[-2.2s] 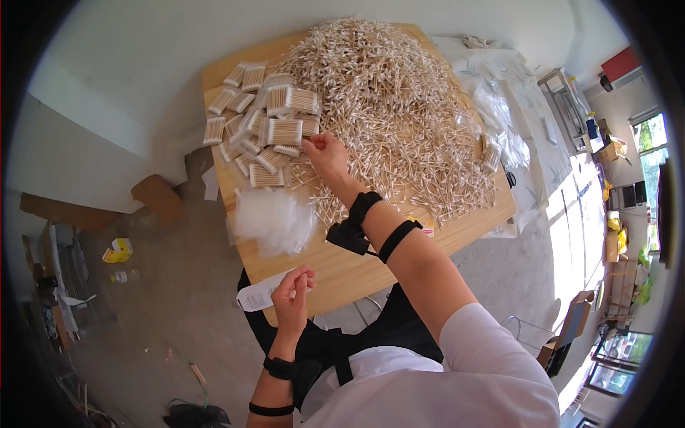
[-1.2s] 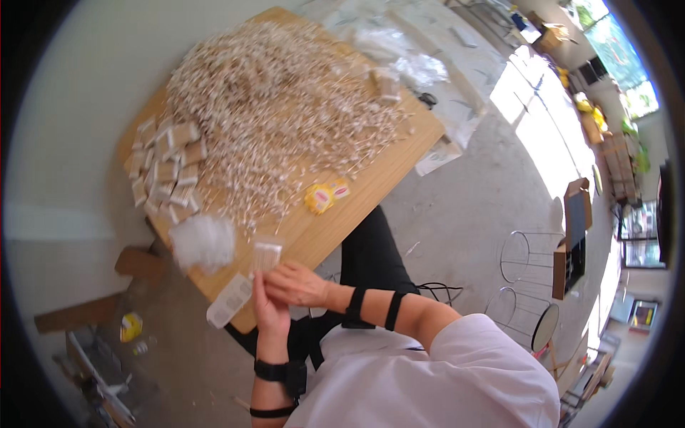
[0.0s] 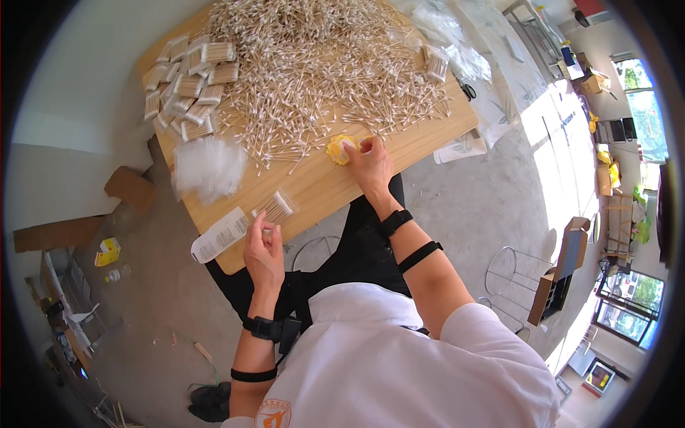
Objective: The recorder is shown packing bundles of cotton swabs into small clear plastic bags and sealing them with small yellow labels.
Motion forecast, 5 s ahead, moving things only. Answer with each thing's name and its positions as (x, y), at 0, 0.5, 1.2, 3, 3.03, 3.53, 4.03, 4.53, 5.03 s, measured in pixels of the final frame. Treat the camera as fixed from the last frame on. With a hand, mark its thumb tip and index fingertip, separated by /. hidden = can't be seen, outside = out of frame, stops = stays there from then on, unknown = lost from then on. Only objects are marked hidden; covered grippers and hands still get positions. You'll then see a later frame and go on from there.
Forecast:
small yellow label: hidden hidden hidden (334, 157) (330, 165) (317, 191) (298, 203) (299, 205) (296, 209)
left hand: (278, 227)/(265, 213) (276, 215)/(265, 200) (278, 224)/(273, 223) (287, 201)/(285, 205) stops
right hand: (347, 149)/(362, 148) (301, 184)/(304, 182) (281, 224)/(282, 219) (342, 157)/(349, 157) (341, 160)/(346, 161) (324, 187)/(326, 191) (302, 202)/(306, 204) stops

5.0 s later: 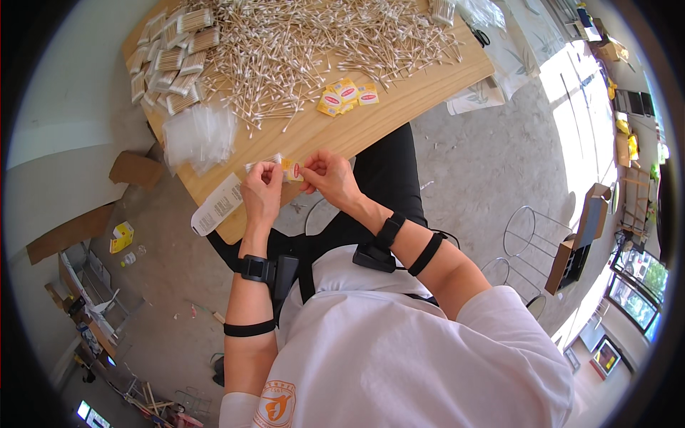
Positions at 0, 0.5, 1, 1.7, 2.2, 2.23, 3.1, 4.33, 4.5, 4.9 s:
left hand: (278, 165)/(277, 170) (282, 173)/(276, 176) (286, 179)/(280, 182) (281, 181)/(276, 183) (279, 183)/(275, 184) (278, 184)/(274, 184) (281, 184)/(277, 184) (286, 181)/(282, 182) (290, 182)/(285, 179) (270, 188)/(259, 158)
right hand: (300, 168)/(306, 168) (301, 167)/(307, 168) (304, 170)/(308, 171) (301, 174)/(308, 174) (298, 177)/(303, 180) (298, 178)/(303, 182) (293, 178)/(295, 176) (296, 167)/(296, 166) (295, 165)/(295, 165) (296, 161)/(296, 160)

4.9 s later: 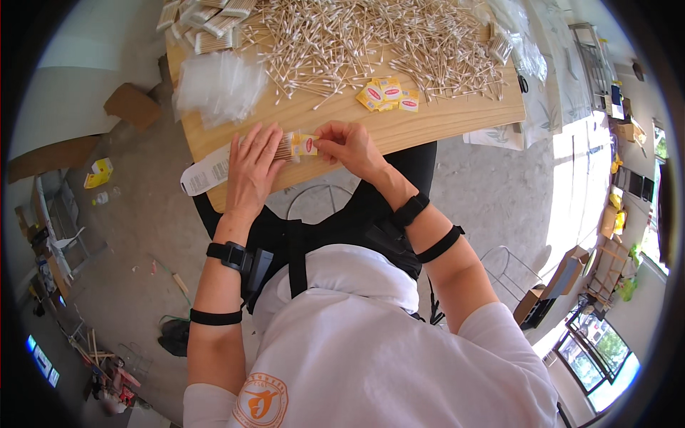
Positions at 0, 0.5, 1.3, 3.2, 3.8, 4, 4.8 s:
clear bag of cotton swabs: (283, 147) (291, 152) (291, 153) (274, 164) stops
small yellow label: (305, 144) (310, 148) (307, 153) (298, 161) (299, 167) (303, 166) (305, 165)
left hand: (279, 163)/(279, 128) (290, 167)/(292, 132) (290, 167)/(294, 134) (285, 186)/(279, 160) (272, 181)/(274, 148) (277, 184)/(278, 143) (282, 195)/(268, 150)
right hand: (316, 143)/(315, 142) (313, 144)/(314, 144) (309, 152)/(308, 151) (301, 160)/(300, 155) (303, 164)/(303, 162) (307, 163)/(307, 160) (312, 161)/(313, 160)

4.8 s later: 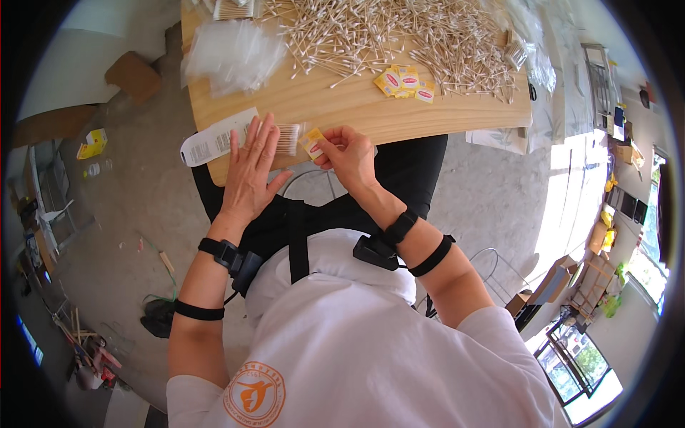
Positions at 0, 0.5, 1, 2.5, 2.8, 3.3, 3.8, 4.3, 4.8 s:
clear bag of cotton swabs: (285, 139) (287, 139) (288, 146) (272, 144) (269, 145) (270, 142) (267, 145) (275, 145) (278, 145)
small yellow label: (314, 144) (310, 148) (303, 147) hidden (292, 157) (287, 153) (282, 149) stops
left hand: (286, 174)/(279, 124) (290, 181)/(288, 134) (296, 162)/(287, 143) (286, 157)/(281, 155) (286, 160)/(281, 158) (286, 161)/(281, 158) (265, 150)/(254, 131) (269, 162)/(264, 125) (270, 167)/(269, 130)
right hand: (321, 142)/(321, 141) (316, 144)/(317, 143) (309, 146)/(313, 145) (295, 150)/(289, 145) (293, 152)/(286, 149) (293, 152)/(297, 152) (298, 151)/(308, 142) (304, 148)/(303, 152) (302, 146)/(298, 152)

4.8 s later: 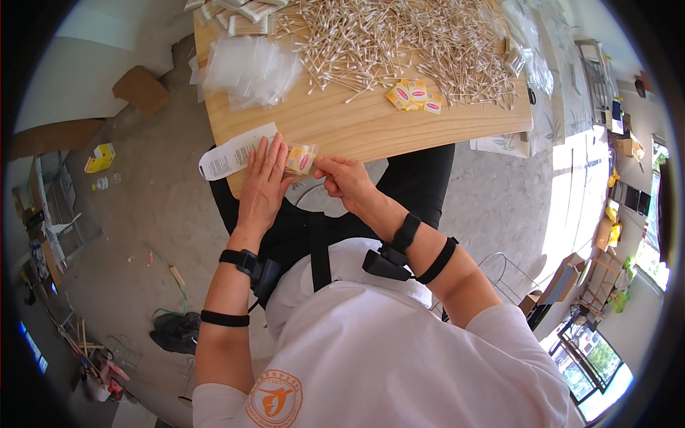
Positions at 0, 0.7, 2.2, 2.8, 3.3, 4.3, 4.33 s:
right hand: (319, 159)/(315, 165) (312, 162)/(312, 164) (316, 161)/(317, 162) (315, 154)/(319, 153) (314, 154)/(316, 160) (306, 172)/(310, 175) (307, 172)/(311, 174)

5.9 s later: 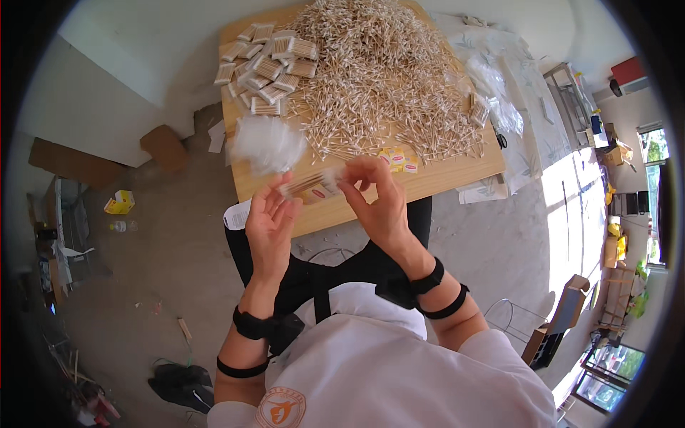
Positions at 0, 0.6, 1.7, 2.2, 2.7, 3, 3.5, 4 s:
clear bag of cotton swabs: (315, 187) (330, 202) hidden hidden (323, 205) (327, 223) (339, 253) (346, 256)
small yellow label: (317, 193) (331, 206) hidden hidden hidden hidden hidden hidden
left hand: (301, 201)/(290, 178) (314, 196)/(313, 191) (324, 197)/(321, 193) (324, 187)/(323, 183) (321, 203)/(319, 190) (317, 223)/(313, 215) (329, 251)/(321, 245) (336, 253)/(328, 250)
right hand: (345, 187)/(348, 169) (335, 200)/(337, 186) (333, 197)/(333, 190) (338, 193)/(331, 185) (337, 200)/(336, 194) (341, 223)/(342, 216) (352, 251)/(359, 239) (359, 253)/(366, 245)

